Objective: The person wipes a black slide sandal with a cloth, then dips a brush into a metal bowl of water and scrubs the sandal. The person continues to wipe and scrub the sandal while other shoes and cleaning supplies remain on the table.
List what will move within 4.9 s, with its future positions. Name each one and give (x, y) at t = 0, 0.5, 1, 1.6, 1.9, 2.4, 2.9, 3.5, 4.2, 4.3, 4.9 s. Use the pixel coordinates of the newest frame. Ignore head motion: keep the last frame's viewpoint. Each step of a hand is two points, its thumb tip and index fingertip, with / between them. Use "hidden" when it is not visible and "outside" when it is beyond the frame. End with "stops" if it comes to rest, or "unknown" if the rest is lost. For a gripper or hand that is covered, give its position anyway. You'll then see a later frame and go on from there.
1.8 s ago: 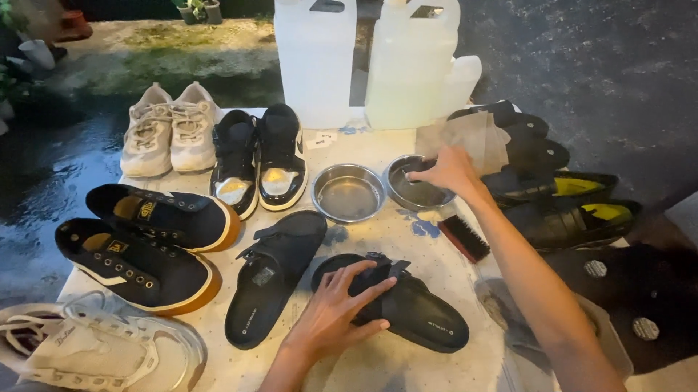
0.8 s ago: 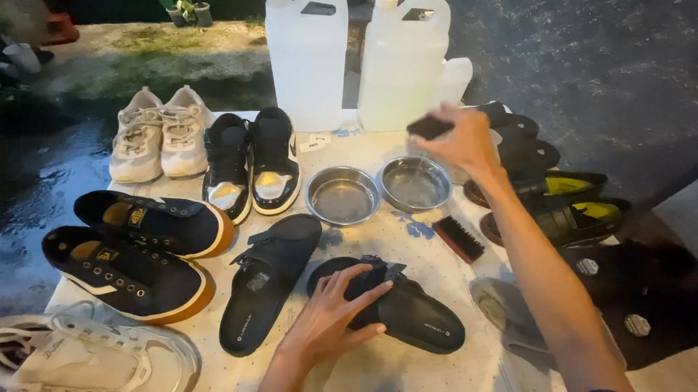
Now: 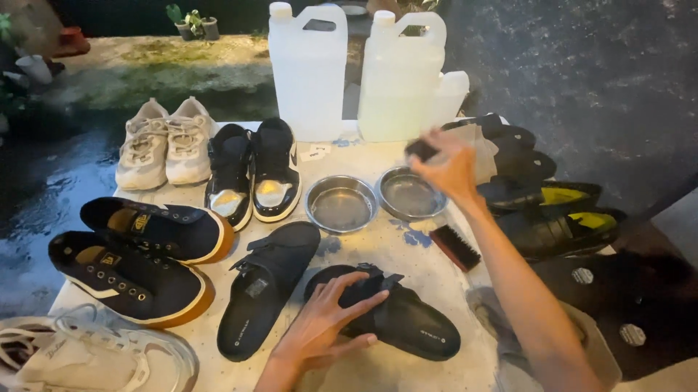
dark scrub brush with white bristles: (425, 149) (435, 136) (450, 123) (498, 76) (428, 167) (428, 151) (481, 104) (420, 151) (427, 164) (447, 142) (472, 117)
left hand: (377, 336)/(388, 291) (375, 338)/(386, 288) (372, 324)/(386, 289) (373, 322)/(382, 285) (369, 319)/(382, 285) (371, 323)/(381, 285) stops
right hand: (413, 156)/(420, 139) (423, 148)/(430, 118) (444, 133)/(451, 104) (491, 84)/(498, 60) (421, 181)/(413, 161) (420, 161)/(422, 136) (478, 116)/(489, 72) (412, 154)/(412, 144) (419, 170)/(420, 157) (439, 149)/(440, 130) (465, 127)/(473, 84)

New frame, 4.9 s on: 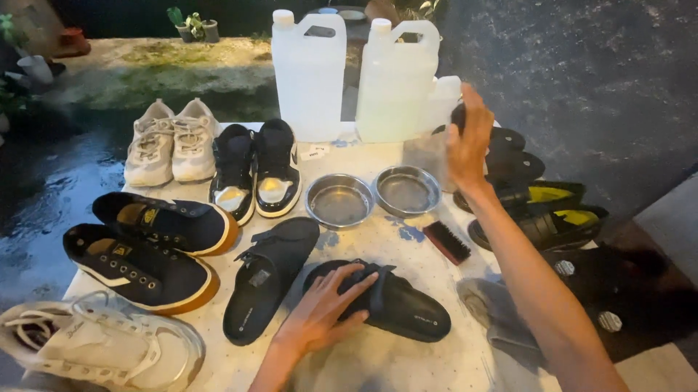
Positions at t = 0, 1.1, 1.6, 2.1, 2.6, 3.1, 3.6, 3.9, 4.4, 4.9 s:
black slide sandal: (378, 299) (378, 299) (378, 299) (378, 300) (378, 298) (388, 290) (396, 285) (388, 279) (384, 280) (395, 286)
dark scrub brush with white bristles: (460, 118) (417, 164) (405, 176) (419, 177) (456, 235) (499, 261) (467, 279) (440, 269) (445, 267) (427, 266)
left hand: (368, 311)/(377, 275) (368, 324)/(374, 278) (369, 325)/(376, 277) (371, 323)/(371, 286) (379, 320)/(370, 302) (388, 266)/(372, 241) (388, 273)/(389, 276) (373, 264)/(374, 260) (357, 259)/(361, 242) (354, 272)/(370, 237)
right hand: (453, 126)/(462, 88) (407, 168)/(405, 153) (397, 180)/(397, 165) (411, 177)/(416, 159) (492, 226)/(462, 215) (555, 282)/(493, 229) (497, 295)/(465, 252) (456, 287)/(440, 247) (451, 281)/(450, 246) (413, 284)/(438, 249)

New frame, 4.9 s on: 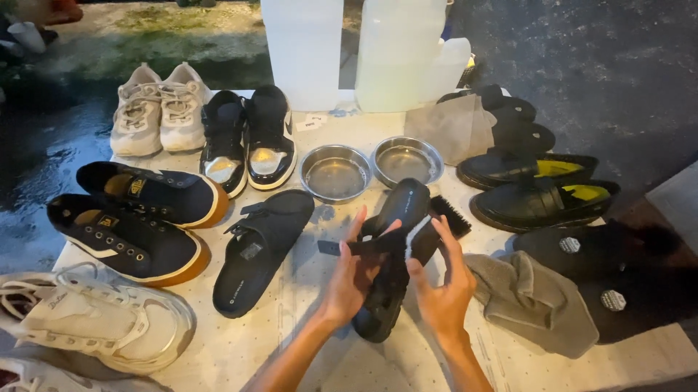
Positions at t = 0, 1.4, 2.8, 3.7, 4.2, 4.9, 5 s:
black slide sandal: (390, 261) (417, 266) (379, 294) (369, 302) (372, 305) (364, 290) (363, 287)
dark scrub brush with white bristles: (423, 241) (521, 273) (500, 71) (423, 111) (434, 81) (429, 118) (421, 132)
left hand: (346, 246)/(365, 209) (425, 252)/(425, 255) (375, 310)/(349, 287) (369, 313)/(350, 295) (375, 316)/(354, 302) (361, 298)/(347, 278) (359, 299)/(346, 274)
right hand: (408, 259)/(436, 223) (542, 293)/(531, 258) (480, 93)/(543, 58) (415, 139)/(418, 108) (426, 117)/(434, 69) (416, 132)/(422, 100) (409, 149)/(417, 117)

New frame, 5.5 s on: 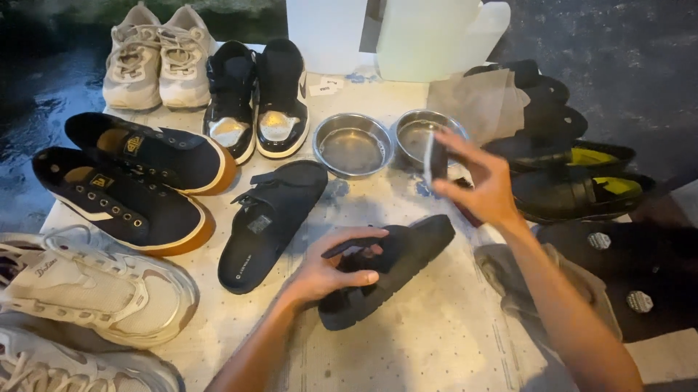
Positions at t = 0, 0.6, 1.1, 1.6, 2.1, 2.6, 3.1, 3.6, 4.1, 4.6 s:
dark scrub brush with white bristles: (436, 160) (417, 267) (432, 241) (438, 235) (423, 246) (420, 248) (412, 248) (436, 235) (465, 235) (467, 232)
left hand: (380, 282)/(382, 233) (377, 267)/(384, 237) (377, 272)/(378, 237) (376, 272)/(377, 233) (378, 272)/(379, 236) (379, 273)/(380, 236) (377, 271)/(377, 232) (380, 268)/(382, 229) (375, 266)/(377, 234) (382, 273)/(386, 239)
right hand: (425, 186)/(436, 140) (396, 294)/(415, 252) (414, 266)/(431, 221) (413, 254)/(436, 218) (399, 276)/(425, 229) (397, 277)/(424, 235) (389, 278)/(411, 232) (415, 252)/(435, 220) (443, 248)/(471, 215) (448, 241)/(463, 214)

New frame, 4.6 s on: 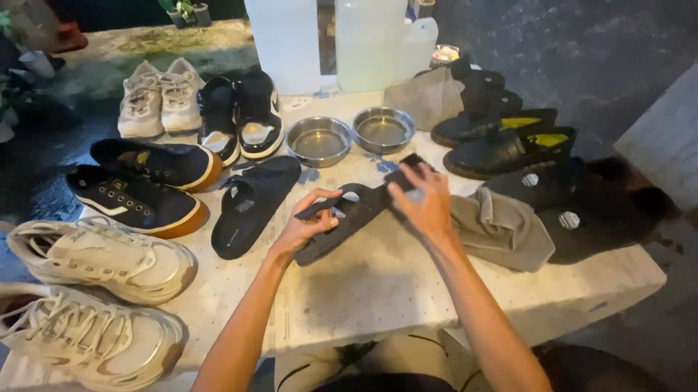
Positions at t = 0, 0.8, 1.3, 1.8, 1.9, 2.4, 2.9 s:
left hand: (340, 221)/(341, 194) (335, 217)/(336, 192) (332, 222)/(334, 195) (325, 219)/(330, 195) (327, 219)/(334, 196) stops
right hand: (389, 188)/(399, 166) (385, 193)/(397, 166) (401, 179)/(403, 164) (426, 163)/(412, 171) (421, 165)/(408, 173) (398, 181)/(412, 165) (385, 199)/(403, 161)

